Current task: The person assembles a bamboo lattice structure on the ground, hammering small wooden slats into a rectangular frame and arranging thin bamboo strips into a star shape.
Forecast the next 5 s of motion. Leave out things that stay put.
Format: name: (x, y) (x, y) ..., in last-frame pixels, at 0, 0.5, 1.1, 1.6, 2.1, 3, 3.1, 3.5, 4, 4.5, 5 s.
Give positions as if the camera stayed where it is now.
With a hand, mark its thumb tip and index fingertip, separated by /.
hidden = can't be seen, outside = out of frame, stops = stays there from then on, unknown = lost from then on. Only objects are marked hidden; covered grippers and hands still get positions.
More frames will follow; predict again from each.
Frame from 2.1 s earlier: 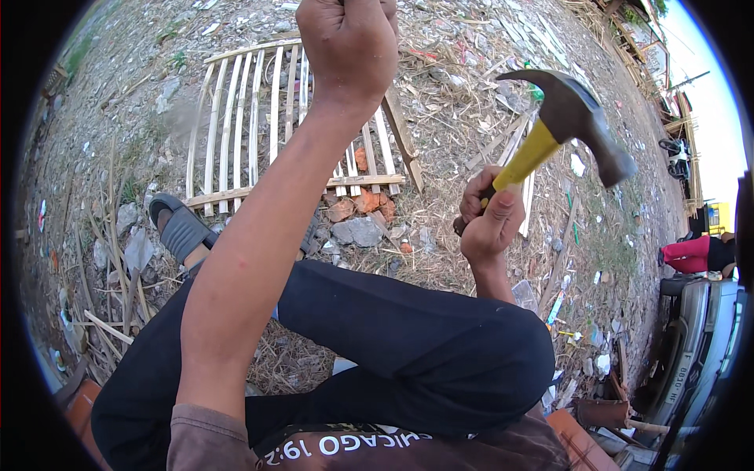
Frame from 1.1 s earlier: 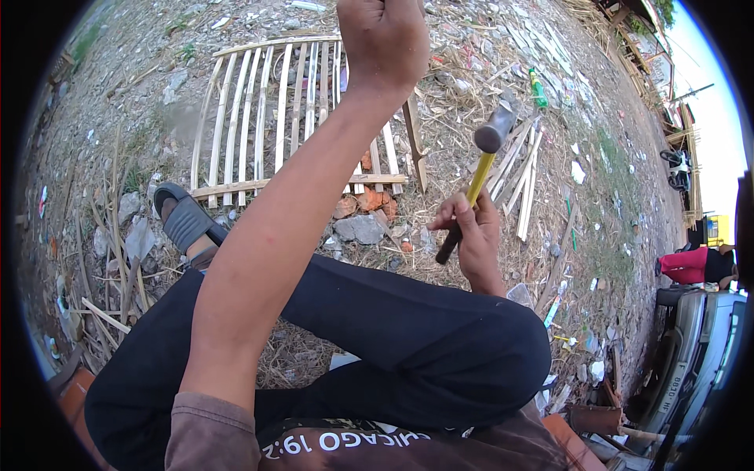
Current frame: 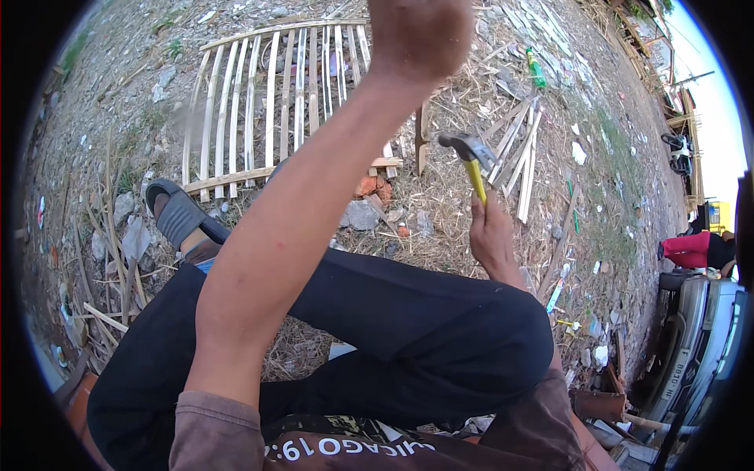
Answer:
yellow and black claw hammer: (478, 186) (464, 211) (457, 174) (451, 177) (471, 154) (458, 179) (464, 155) (466, 158) (485, 160) (438, 171) (495, 132)
long brown bamboo slat: (423, 124) (419, 134) (414, 135) (416, 128) (419, 138) (413, 116) (413, 123) (418, 136) (417, 126) (400, 124) (294, 162)
left hand: outside/(453, 0) outside outside/(427, 1) outside outside outside outside outside outside outside/(397, 2) (122, 183)/(199, 183)
right hand: (477, 189)/(481, 201) (470, 215)/(476, 222) (454, 180)/(449, 184) (444, 180)/(447, 183) (459, 161)/(456, 163) (447, 178)/(445, 180) (452, 166)/(447, 171) (456, 168)/(450, 172) (471, 173)/(465, 180) (429, 182)/(427, 190) (481, 147)/(487, 156)

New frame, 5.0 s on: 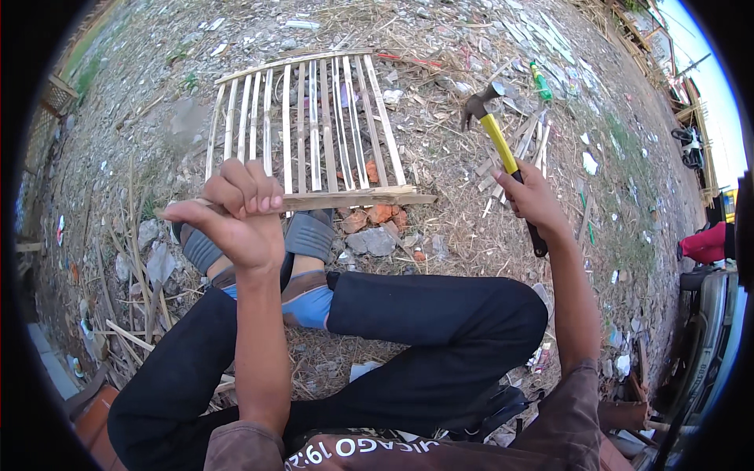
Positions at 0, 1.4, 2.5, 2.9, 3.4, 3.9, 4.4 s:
yellow and black claw hammer: (505, 157) (466, 200) (517, 199) (531, 201) (478, 199) (451, 206) (428, 210)
long brown bamboo slat: (316, 201) (405, 98) (478, 151) stops
thin pale bamboo slat: hidden hidden hidden hidden (511, 146) (479, 145) (412, 136)
left hand: (159, 212)/(230, 215) (303, 93)/(317, 89) (452, 213)/(449, 199) (335, 156)/(335, 151) (400, 202)/(401, 190) (415, 213)/(412, 202) (389, 188)/(393, 194)
right hand: (493, 173)/(499, 180) (448, 200)/(452, 202) (515, 209)/(521, 209) (515, 199)/(521, 205) (452, 201)/(465, 210) (417, 214)/(435, 218) (404, 217)/(417, 222)

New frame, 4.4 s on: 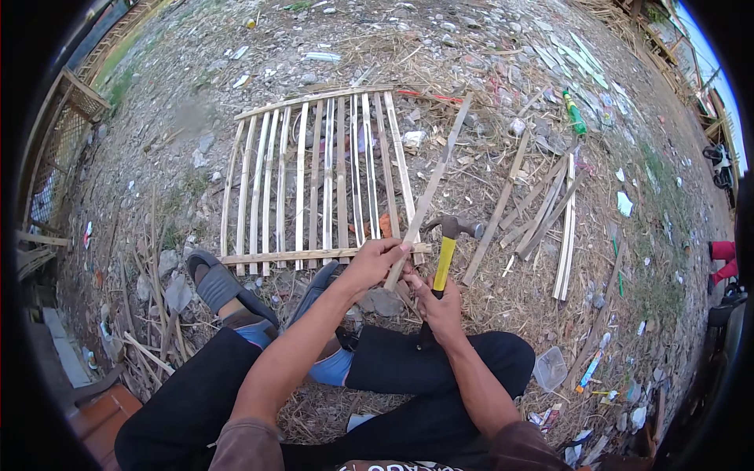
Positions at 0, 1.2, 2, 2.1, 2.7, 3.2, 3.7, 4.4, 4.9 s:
thin pale bamboo slat: (431, 188) (318, 160) (297, 163) stops
left hand: (404, 245)/(409, 250) (273, 220)/(270, 207) (293, 228)/(284, 220) (292, 228)/(282, 222) (292, 228)/(283, 221) stops
right hand: (415, 280)/(430, 284) (431, 277)/(436, 284) stops

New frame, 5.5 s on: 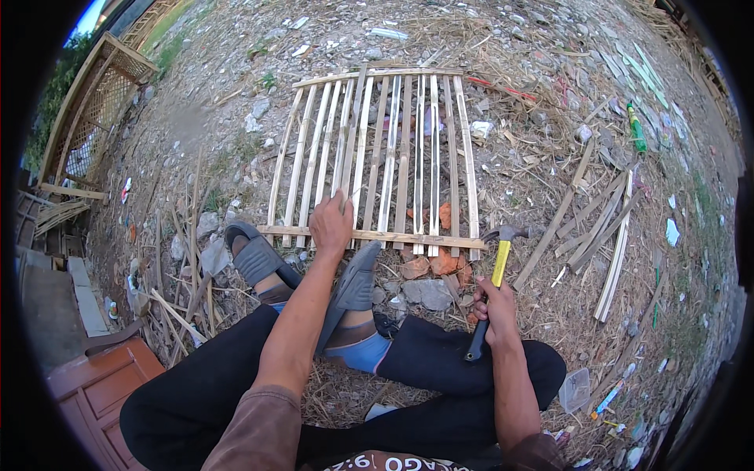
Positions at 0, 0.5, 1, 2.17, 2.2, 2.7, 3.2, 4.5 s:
yellow and black claw hammer: (497, 279) (499, 279) (498, 280) (497, 279) (497, 280) (497, 280) (497, 279) (504, 260)
thin pale bamboo slat: (352, 135) (391, 148) (418, 158) (412, 154) stops
left hand: (349, 202)/(338, 191) (418, 191)/(401, 193) (452, 216)/(440, 216) (439, 207)/(431, 206) (438, 207)/(430, 206) (433, 206)/(426, 205) (422, 210)/(417, 206) (301, 173)/(299, 168)
right hand: (480, 278)/(484, 285) (481, 278)/(486, 284) (480, 279)/(484, 285) (479, 279)/(484, 285) (478, 279)/(484, 285) (479, 279)/(485, 286) (480, 278)/(485, 285) (494, 275)/(506, 271)

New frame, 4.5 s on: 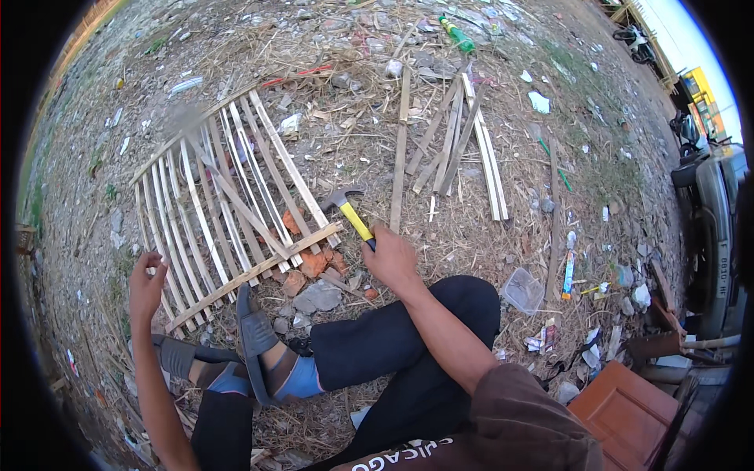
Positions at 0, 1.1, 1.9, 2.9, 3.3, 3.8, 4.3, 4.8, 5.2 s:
flat tan bamboo slat: (462, 141) (402, 130) (182, 236) (185, 225) (182, 224) (180, 227) stops
left hand: (163, 263)/(160, 259) (183, 301)/(180, 286) (200, 271)/(195, 261) (201, 263)/(191, 253) (204, 269)/(186, 252) (201, 271)/(184, 254) (200, 273)/(183, 255) (200, 272)/(182, 255) (165, 263)/(160, 256)
right hand: (367, 246)/(377, 234) (380, 164)/(375, 174) (207, 285)/(219, 279) (219, 275)/(223, 274) (215, 264)/(217, 263) (288, 239)/(289, 225) (289, 249)/(288, 234) (287, 243)/(291, 232) (316, 200)/(307, 209)

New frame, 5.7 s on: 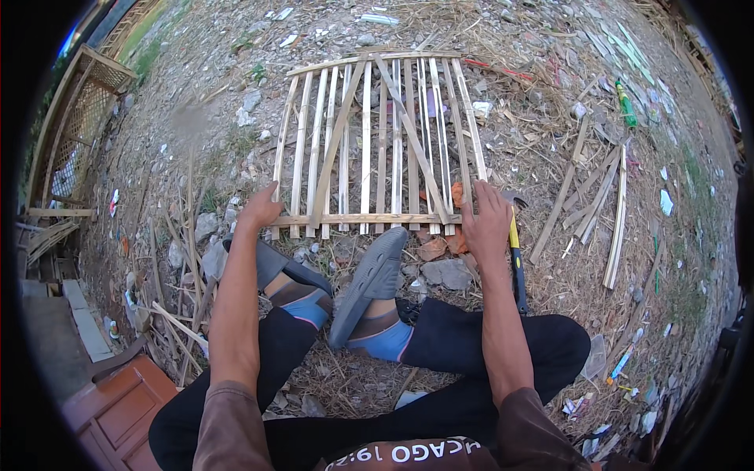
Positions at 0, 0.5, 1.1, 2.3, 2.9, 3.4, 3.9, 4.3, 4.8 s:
left hand: (279, 206)/(274, 180) (285, 212)/(286, 185) (292, 204)/(292, 179) (339, 207)/(331, 177) (339, 207)/(331, 178) unknown
right hand: (467, 200)/(477, 184) (454, 215)/(459, 193) (454, 215)/(458, 195) (429, 219)/(437, 190) stops

